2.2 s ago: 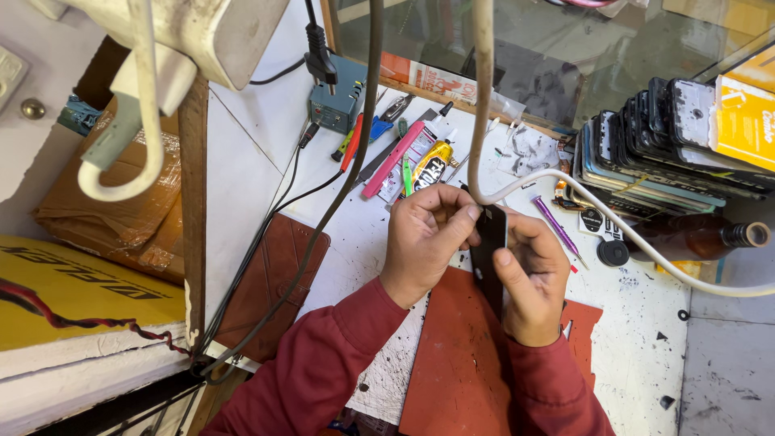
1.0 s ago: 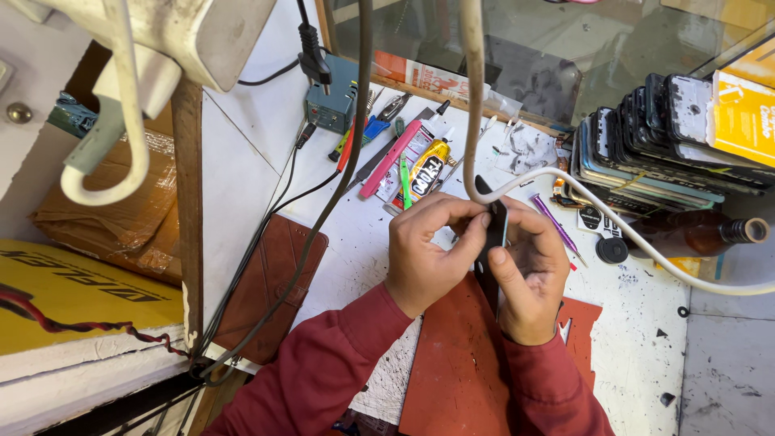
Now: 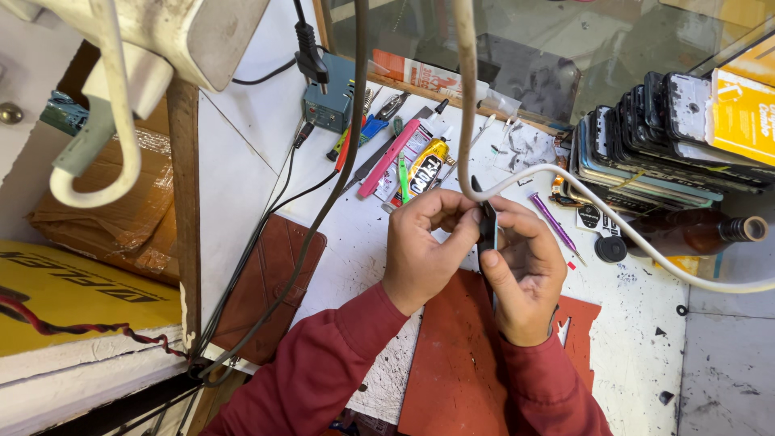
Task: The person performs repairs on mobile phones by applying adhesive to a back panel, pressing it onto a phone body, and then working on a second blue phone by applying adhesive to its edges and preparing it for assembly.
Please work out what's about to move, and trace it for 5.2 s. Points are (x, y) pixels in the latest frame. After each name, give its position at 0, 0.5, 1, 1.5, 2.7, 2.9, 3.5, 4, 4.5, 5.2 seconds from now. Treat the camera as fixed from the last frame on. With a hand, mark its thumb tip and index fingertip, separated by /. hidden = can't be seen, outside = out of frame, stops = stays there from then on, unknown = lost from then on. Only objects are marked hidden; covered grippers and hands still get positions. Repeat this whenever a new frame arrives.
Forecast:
black phone back panel: (487, 237) (502, 242) (494, 241) (434, 391) (440, 394) (464, 369) (513, 275) (536, 284) (540, 279) (544, 268)
small thin metal blade: hidden hidden hidden (492, 332) (493, 232) (484, 219) (482, 216) (468, 189) (456, 176) hidden
left hand: (476, 213)/(474, 211) (462, 218)/(468, 195) (443, 184)/(451, 211) (509, 252)/(513, 242) (478, 220)/(491, 211) (457, 203)/(472, 207) (461, 188)/(469, 221) (456, 184)/(470, 177) (464, 184)/(471, 191) (435, 166)/(451, 194)
right hand: (489, 255)/(500, 220) (548, 226)/(528, 199) (541, 213)/(529, 201) (401, 367)/(398, 363) (411, 372)/(403, 367) (438, 343)/(430, 337) (509, 270)/(490, 265) (538, 245)/(510, 234) (545, 235)/(523, 223) (546, 233)/(526, 219)

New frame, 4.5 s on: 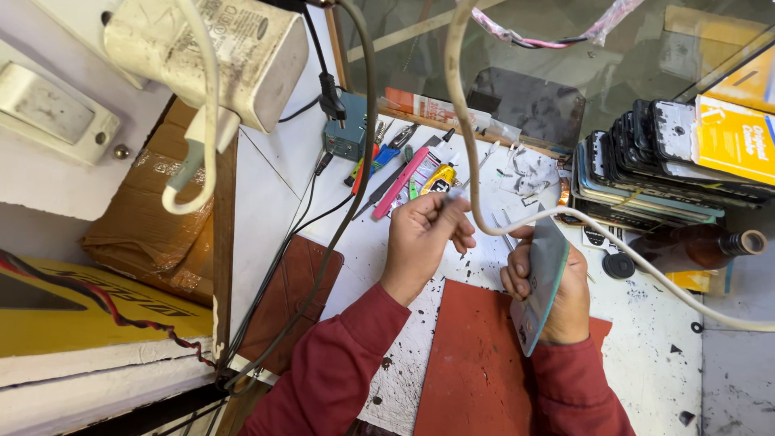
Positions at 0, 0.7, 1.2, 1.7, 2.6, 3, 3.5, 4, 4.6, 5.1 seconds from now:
black phone back panel: (540, 285) (543, 275) (537, 269) (532, 270) (517, 257) (499, 254) (489, 269) stops
left hand: (462, 202)/(470, 208) (433, 188)/(451, 212) (430, 188)/(444, 189) (436, 192)/(442, 173) outside (474, 209)/(465, 177) (477, 228)/(482, 210) (463, 234)/(464, 225) (465, 230)/(472, 220) (469, 233)/(475, 223)
right hand: (540, 243)/(519, 234) (542, 242)/(521, 230) (537, 238)/(516, 227) (533, 235)/(512, 228) (540, 230)/(525, 228) (519, 237)/(524, 228) (498, 248)/(497, 240) (488, 258)/(492, 246) (494, 254)/(497, 243) (494, 254)/(498, 242)

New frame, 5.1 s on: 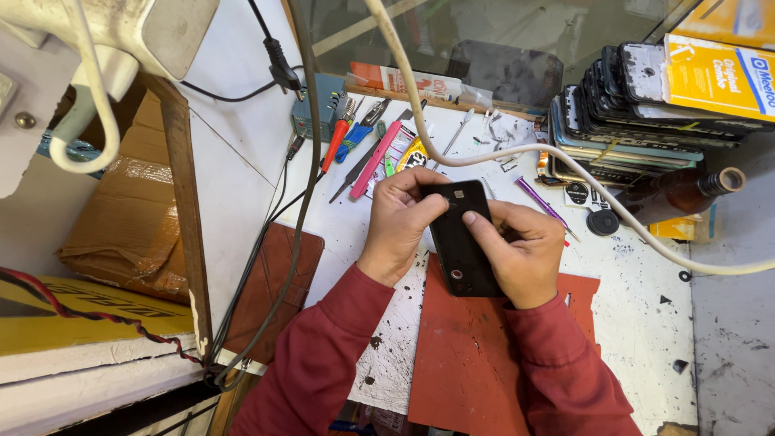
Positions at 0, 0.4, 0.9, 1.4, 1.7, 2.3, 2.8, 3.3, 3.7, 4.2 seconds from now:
left hand: (444, 199)/(449, 189) (442, 190)/(452, 175) (438, 203)/(448, 191) (437, 196)/(448, 186) (432, 202)/(446, 190) (435, 204)/(446, 193) (436, 208)/(449, 194) (437, 206)/(447, 192) (438, 204)/(448, 191) (455, 196)/(466, 179)
right hand: (471, 219)/(474, 207) (475, 214)/(477, 205) (468, 222)/(472, 210) (469, 222)/(473, 208) (465, 224)/(469, 210) (468, 224)/(472, 210) (471, 224)/(475, 209) (469, 226)/(471, 212) (468, 225)/(471, 212) (486, 210)/(485, 203)

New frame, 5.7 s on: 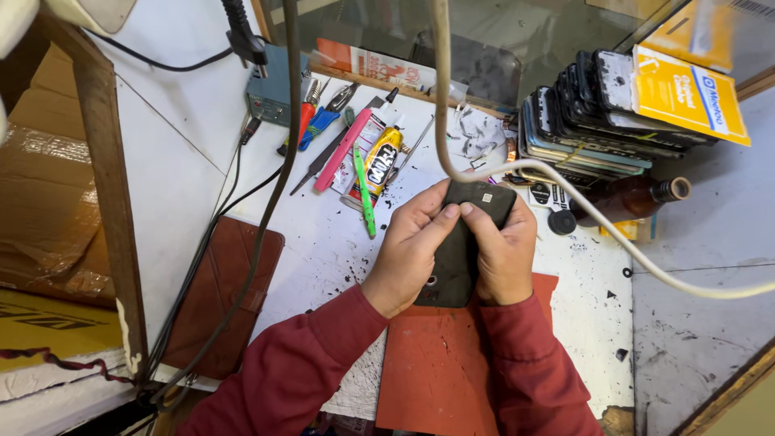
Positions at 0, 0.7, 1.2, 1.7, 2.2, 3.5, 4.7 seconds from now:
black phone back panel: (463, 243) (463, 243) (463, 244) (462, 245) (464, 243) (468, 244) (484, 245)
left hand: (454, 208)/(475, 180) (456, 208)/(477, 182) (457, 210)/(478, 182) (455, 209)/(477, 183) (453, 202)/(474, 189) (455, 225)/(472, 196) (470, 236)/(503, 178)
right hand: (470, 205)/(473, 191) (472, 207)/(477, 191) (469, 210)/(475, 200) (468, 211)/(473, 205) (501, 199)/(479, 193) (476, 214)/(476, 210) (491, 229)/(484, 217)

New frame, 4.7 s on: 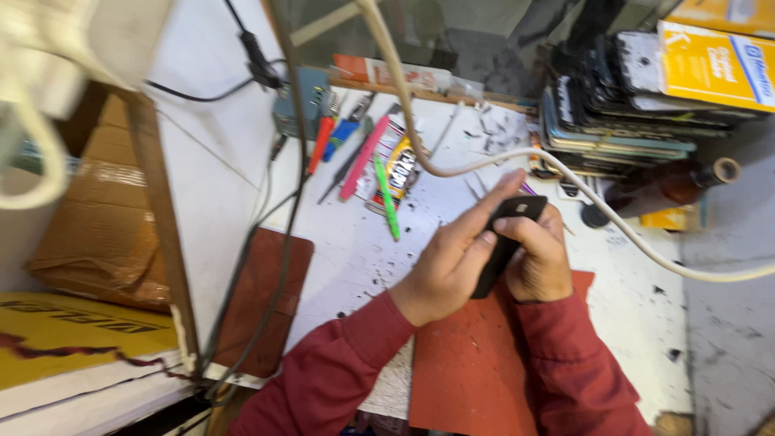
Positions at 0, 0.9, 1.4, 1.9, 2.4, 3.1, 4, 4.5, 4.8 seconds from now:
black phone back panel: (503, 245) (524, 261) (503, 250) (500, 250) (492, 246) (464, 220) (467, 192) (478, 201) (474, 210)
left hand: (486, 236)/(515, 177) (508, 261)/(528, 216) (484, 244)/(513, 190) (486, 240)/(514, 184) (480, 233)/(506, 179) (454, 200)/(451, 154) (459, 204)/(448, 202) (436, 186)/(424, 177) (469, 207)/(470, 180)
right hand: (511, 227)/(503, 216) (503, 217)/(499, 207) (514, 232)/(503, 224) (505, 229)/(500, 220) (509, 231)/(499, 207) (495, 204)/(492, 198) (469, 223)/(482, 219) (497, 202)/(521, 176) (487, 210)/(521, 173)

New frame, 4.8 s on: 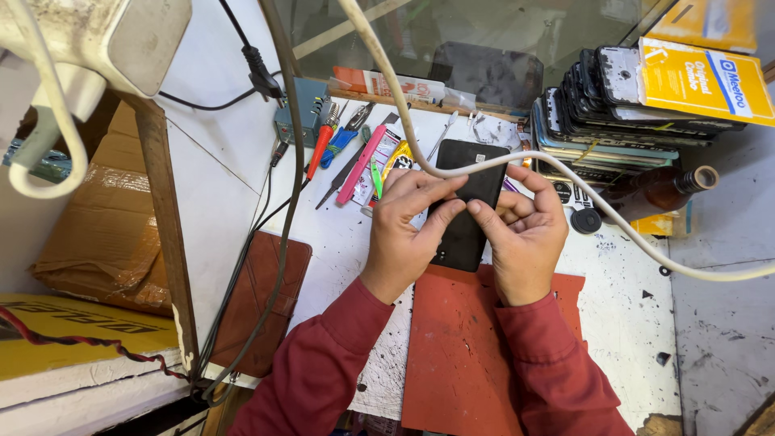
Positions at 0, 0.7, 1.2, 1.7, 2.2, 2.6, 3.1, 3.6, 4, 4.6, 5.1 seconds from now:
black phone back panel: (465, 206) (461, 211) (468, 210) (470, 212) (473, 214) (470, 217) (461, 221) (457, 223) (449, 225) (467, 216) (465, 218)
left hand: (459, 202)/(459, 176) (448, 199)/(448, 196) (360, 162)/(380, 179) (346, 161)/(352, 158) (359, 164)/(371, 161) (434, 203)/(446, 209) (418, 181)/(406, 157) (435, 213)/(434, 200) (428, 214)/(433, 204) (434, 205)/(426, 172) (439, 200)/(440, 187)
right hand: (478, 206)/(510, 171) (472, 209)/(498, 177) (479, 202)/(499, 181) (482, 202)/(501, 184) (486, 204)/(506, 184) (483, 203)/(506, 190) (472, 210)/(482, 191) (468, 221)/(475, 197) (462, 224)/(469, 200) (476, 210)/(492, 186) (474, 209)/(487, 185)

